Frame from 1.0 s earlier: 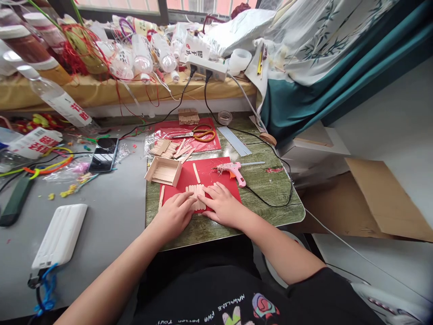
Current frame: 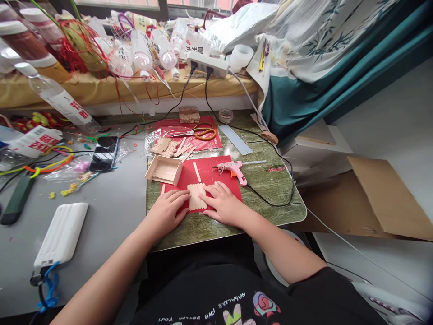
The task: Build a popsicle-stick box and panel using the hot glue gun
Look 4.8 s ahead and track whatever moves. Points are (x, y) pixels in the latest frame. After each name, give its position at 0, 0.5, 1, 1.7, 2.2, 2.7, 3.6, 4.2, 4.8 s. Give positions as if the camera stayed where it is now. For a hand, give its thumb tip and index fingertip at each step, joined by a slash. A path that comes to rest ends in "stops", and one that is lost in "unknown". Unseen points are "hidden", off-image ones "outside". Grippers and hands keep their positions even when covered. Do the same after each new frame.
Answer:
right hand: (204, 213)/(199, 196) (204, 213)/(199, 195) (205, 212)/(201, 194) (205, 204)/(199, 195) (204, 207)/(200, 195) (199, 216)/(194, 201) (201, 210)/(196, 197) (202, 207)/(196, 198) (207, 204)/(200, 195)

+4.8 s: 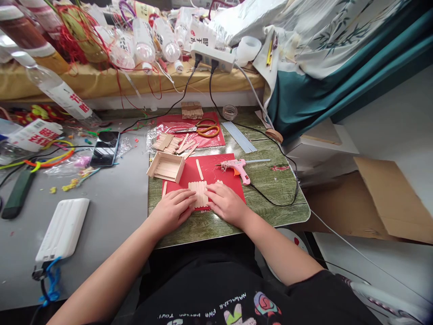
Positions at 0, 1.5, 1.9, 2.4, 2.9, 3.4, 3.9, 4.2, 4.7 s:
wooden popsicle stick: (223, 190) (223, 190) (223, 190) (223, 192) (218, 193) (213, 193) stops
left hand: (192, 208)/(199, 200) (184, 202)/(188, 200) (186, 203)/(190, 200) (186, 203)/(191, 200) (186, 203)/(191, 200) (187, 203)/(191, 201) (187, 203)/(191, 200) (185, 201)/(189, 199) (184, 201)/(183, 203)
right hand: (210, 203)/(202, 193) (216, 204)/(208, 198) (215, 203)/(207, 195) (220, 200)/(213, 192) (223, 199)/(214, 192) (217, 199)/(210, 191) (216, 201)/(210, 191) (215, 201)/(210, 191) (213, 188)/(210, 180)

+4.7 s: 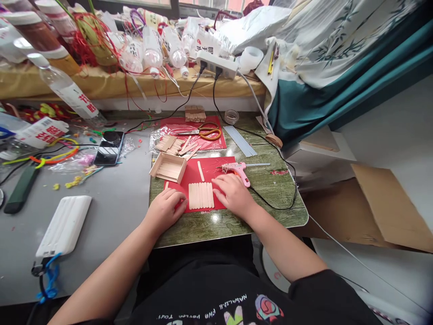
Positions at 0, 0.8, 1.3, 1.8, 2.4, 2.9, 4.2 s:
wooden popsicle stick: (201, 171) (200, 171) (201, 166) (221, 195) (215, 194) stops
left hand: (185, 201)/(184, 203) (179, 202)/(174, 207) (180, 203)/(175, 208) (185, 205)/(185, 204) (186, 204)/(189, 197) (187, 204)/(191, 197) (219, 223)/(214, 197)
right hand: (214, 190)/(210, 181) (198, 166)/(198, 164) (203, 167)/(202, 167) (224, 195)/(219, 189) (217, 200)/(213, 190) (216, 200)/(212, 192) (239, 180)/(246, 180)

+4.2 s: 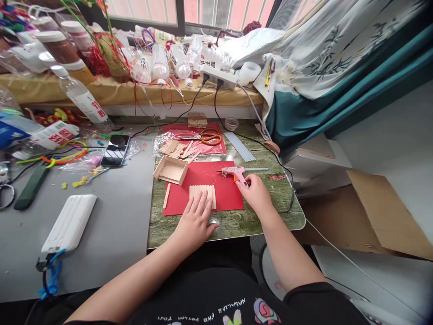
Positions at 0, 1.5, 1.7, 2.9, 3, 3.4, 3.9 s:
pink hot glue gun: (235, 172) hidden (216, 179) (211, 177) (212, 177) (214, 176) (217, 182)
left hand: (218, 223)/(214, 198) (213, 221)/(217, 208) (213, 223)/(218, 210) (217, 227)/(216, 201) stops

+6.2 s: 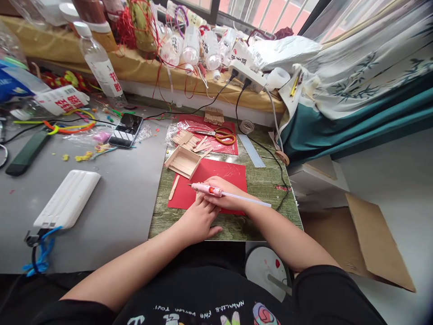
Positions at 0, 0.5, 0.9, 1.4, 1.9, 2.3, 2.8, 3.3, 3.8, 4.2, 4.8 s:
pink hot glue gun: (209, 190) (212, 185) (220, 181) (218, 182) (218, 182) (219, 181) (221, 181) (224, 182) (226, 182) (228, 183) (231, 183)
right hand: (203, 199)/(204, 197) (208, 193)/(208, 193) (221, 191)/(205, 183) (220, 192)/(205, 186) (219, 190)/(204, 185) (220, 191)/(205, 186) (220, 191)/(207, 187) (222, 192)/(210, 187) (223, 191)/(212, 187) (226, 193)/(214, 187) (233, 193)/(217, 186)

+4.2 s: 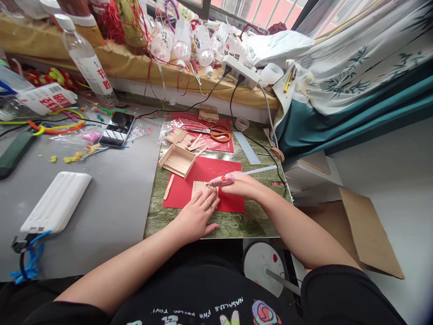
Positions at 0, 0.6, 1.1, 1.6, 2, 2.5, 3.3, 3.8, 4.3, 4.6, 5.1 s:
pink hot glue gun: (223, 181) (226, 181) (228, 181) (229, 181) (231, 181) (231, 182) (233, 181) stops
right hand: (221, 191)/(209, 185) (228, 191)/(212, 185) (231, 191)/(215, 185) (232, 190)/(216, 184) (234, 191)/(217, 185) (234, 191)/(219, 187) (236, 192)/(220, 186) stops

